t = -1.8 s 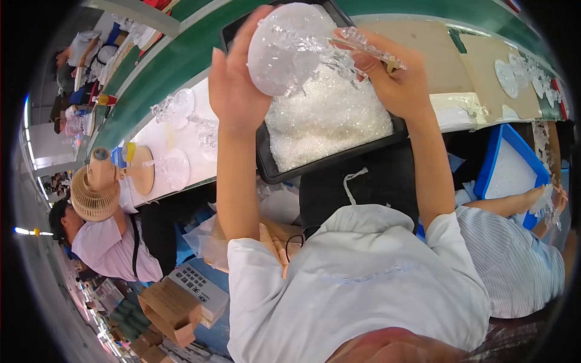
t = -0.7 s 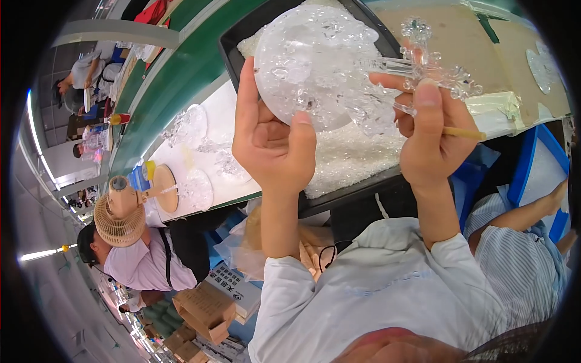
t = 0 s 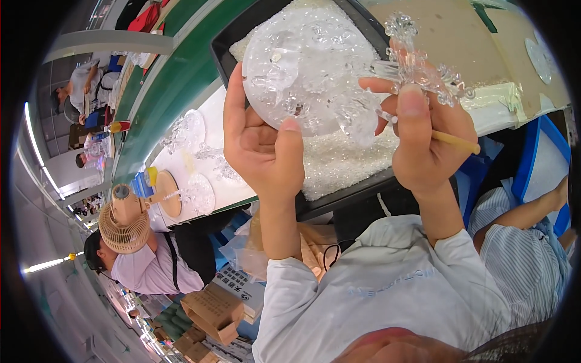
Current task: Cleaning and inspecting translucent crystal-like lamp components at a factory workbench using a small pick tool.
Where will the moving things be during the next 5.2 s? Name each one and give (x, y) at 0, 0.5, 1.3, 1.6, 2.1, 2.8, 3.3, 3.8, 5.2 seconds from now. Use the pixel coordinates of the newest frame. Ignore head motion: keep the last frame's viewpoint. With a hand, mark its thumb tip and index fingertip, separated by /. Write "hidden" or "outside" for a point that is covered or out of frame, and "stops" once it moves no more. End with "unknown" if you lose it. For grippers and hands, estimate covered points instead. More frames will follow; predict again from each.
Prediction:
clear crystal ornament with round base: (331, 73) (321, 84) (321, 78) (326, 73) (325, 80) (318, 81) (341, 71) (436, 28) (476, 103)
clear crystal ornament with round base: (222, 167) (222, 167) (222, 167) (222, 167) (222, 167) (222, 167) (222, 167) (222, 167) (268, 76)
thin wooden pick tool: (442, 137) (444, 121) (450, 153) (460, 157) (455, 128) (430, 141) (427, 143) hidden (425, 42)
left hand: (287, 116)/(234, 70) (293, 125)/(233, 71) (297, 129)/(233, 73) (303, 127)/(230, 74) (311, 130)/(235, 68) (302, 122)/(223, 78) (298, 124)/(233, 68) (304, 90)/(314, 89) (347, 115)/(352, 98)
right hand: (410, 92)/(391, 61) (423, 76)/(394, 101) (405, 114)/(404, 54) (415, 128)/(418, 51) (428, 86)/(419, 38) (392, 103)/(408, 37) (391, 110)/(400, 46) (506, 51)/(498, 19) (370, 35)/(360, 4)

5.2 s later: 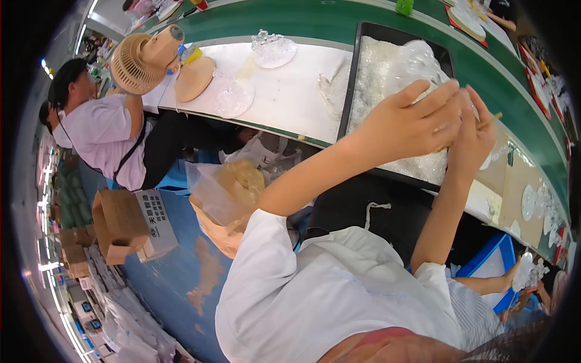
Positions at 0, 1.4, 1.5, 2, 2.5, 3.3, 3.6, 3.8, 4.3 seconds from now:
clear crystal ornament with round base: (420, 73) (432, 89) (430, 89) (425, 92) (421, 95) (420, 96) (425, 97) (426, 101) (439, 111)
thin wooden pick tool: (481, 126) (471, 147) (470, 145) (469, 147) (467, 148) (467, 150) (469, 151) (471, 154) (478, 168)
thin white strip: (332, 77) (332, 77) (332, 77) (332, 77) (345, 72) (341, 82) (337, 62) (334, 50) (322, 72)
left hand: (437, 121)/(447, 116) (282, 125)/(275, 115) (312, 124)/(312, 109) (328, 162)/(342, 126) (356, 78)/(358, 56) (355, 54)/(356, 38) (345, 40)/(341, 31) (365, 62)/(362, 60) (338, 112)/(350, 101)
right hand: (463, 103)/(467, 88) (480, 117)/(481, 109) (479, 116)/(479, 108) (477, 119)/(479, 111) (470, 118)/(473, 111) (468, 122)/(471, 117) (471, 122)/(474, 116) (476, 125)/(478, 119) (485, 139)/(487, 134)

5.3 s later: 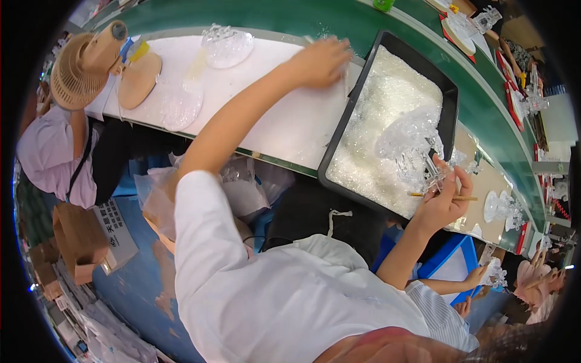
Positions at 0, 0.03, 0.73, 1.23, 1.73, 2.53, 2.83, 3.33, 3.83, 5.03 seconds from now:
clear crystal ornament with round base: (413, 145) (414, 145) (412, 143) (409, 142) (409, 140) (376, 124) (432, 144) (421, 180) (467, 237) (473, 225)
thin wooden pick tool: (442, 196) (443, 198) (442, 197) (441, 196) (441, 197) (441, 192) (436, 183) (421, 191) (447, 249) (454, 255)
thin white strip: (346, 80) (317, 45) (301, 43) outside (142, 76) stops
left hand: (343, 70)/(352, 54) (342, 80)/(353, 63) (318, 83)/(319, 79) (181, 4)/(172, 8) (292, 159)/(313, 142) (347, 81)/(347, 71) (329, 86)/(335, 65) (289, 72)/(304, 41) (398, 204)/(421, 211) (451, 183)/(472, 174)
right hand: (452, 172)/(456, 168) (452, 173)/(456, 168) (448, 173)/(449, 167) (447, 172)/(449, 165) (445, 173)/(448, 166) (435, 169)/(438, 160) (441, 167)/(443, 158) (422, 187)/(427, 174) (451, 240)/(461, 234) (458, 238)/(467, 231)

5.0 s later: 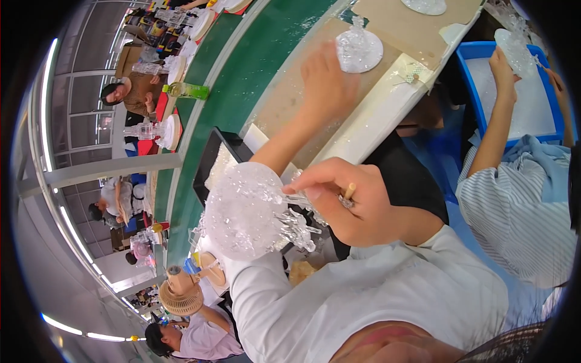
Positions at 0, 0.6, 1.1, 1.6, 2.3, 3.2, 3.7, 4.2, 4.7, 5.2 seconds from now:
clear crystal ornament with round base: (254, 211) (253, 198) (253, 206) (257, 204) (294, 179) (238, 209) (239, 207) (257, 186) (258, 192) (248, 180)
thin wooden pick tool: (350, 191) (347, 176) (347, 188) (363, 174) (360, 143) (272, 195) (278, 195) (302, 185) (305, 187) (296, 185)
left hand: (356, 79)/(344, 47) (282, 82)/(277, 63) (280, 89)/(275, 69) (267, 97)/(257, 79) (245, 122)/(245, 117) (204, 204)/(210, 199) (223, 205)/(219, 201) (245, 191)/(236, 182) (243, 206)/(239, 202) (212, 202)/(214, 195)
right hand: (314, 189)/(297, 184) (314, 175)/(297, 173) (314, 186)/(298, 185) (323, 176)/(308, 174) (326, 142)/(321, 134) (249, 185)/(243, 177) (259, 188)/(254, 179) (269, 169)/(263, 161) (273, 165)/(265, 159) (262, 159)/(253, 155)

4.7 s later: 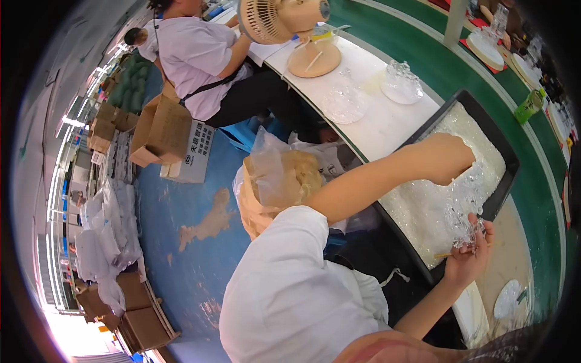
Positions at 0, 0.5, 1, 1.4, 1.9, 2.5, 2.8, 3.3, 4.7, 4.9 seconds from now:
clear crystal ornament with round base: (458, 200) (469, 186) (486, 184) (495, 200) (493, 206) (484, 199) (479, 205) (472, 206) (465, 214) (465, 216)
thin wooden pick tool: (449, 254) (454, 245) (488, 240) (493, 225) (495, 235) (487, 247) (471, 253) (469, 253) (458, 262) (455, 265)
left hand: (446, 170)/(454, 170) (473, 145)/(475, 147) unknown
right hand: (480, 232)/(485, 221) (488, 223)/(492, 210) (501, 221)/(505, 209) (510, 211)/(512, 202) (508, 218)/(511, 206) (501, 227)/(506, 215) (496, 230)/(500, 220) (494, 228)/(498, 218) (487, 246)/(490, 236) (487, 248)/(490, 238)

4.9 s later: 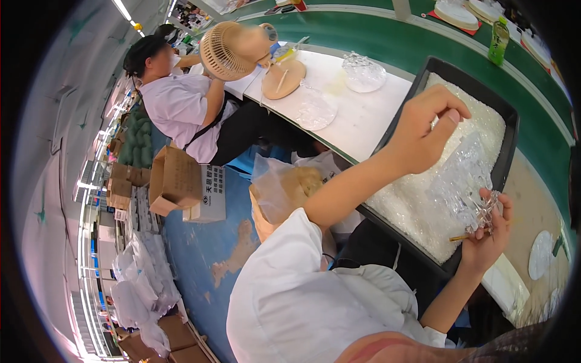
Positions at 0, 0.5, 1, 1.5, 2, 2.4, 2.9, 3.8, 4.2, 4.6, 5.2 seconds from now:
clear crystal ornament with round base: (463, 180) (460, 172) (457, 170) (466, 179) (467, 179) (470, 179) (469, 180) (463, 181) (457, 168) (455, 157) (462, 168)
thin wooden pick tool: (468, 236) (472, 228) (484, 225) (473, 231) (484, 231) (492, 226) (495, 226) (487, 226) (485, 225) (490, 216) (496, 227)
thin white strip: (282, 80) (282, 80) (283, 77) (262, 77) (261, 162) (252, 188) hidden hidden hidden hidden hidden
left hand: (452, 114)/(461, 118) (438, 104)/(445, 107) (278, 83)/(272, 85) (264, 94)/(264, 91) (230, 188)/(229, 186) (277, 198)/(276, 193) (277, 234)/(276, 228) (261, 218)/(264, 218) (298, 179)/(305, 173) (426, 138)/(433, 98) (426, 164)/(443, 119)
right hand: (497, 206)/(498, 194) (496, 199)/(498, 186) (494, 202)/(495, 190) (497, 201)/(497, 188) (505, 204)/(507, 188) (504, 203)/(504, 186) (506, 201)/(505, 185) (500, 201)/(499, 183) (497, 197)/(496, 182) (489, 193)/(493, 179) (481, 213)/(496, 193)

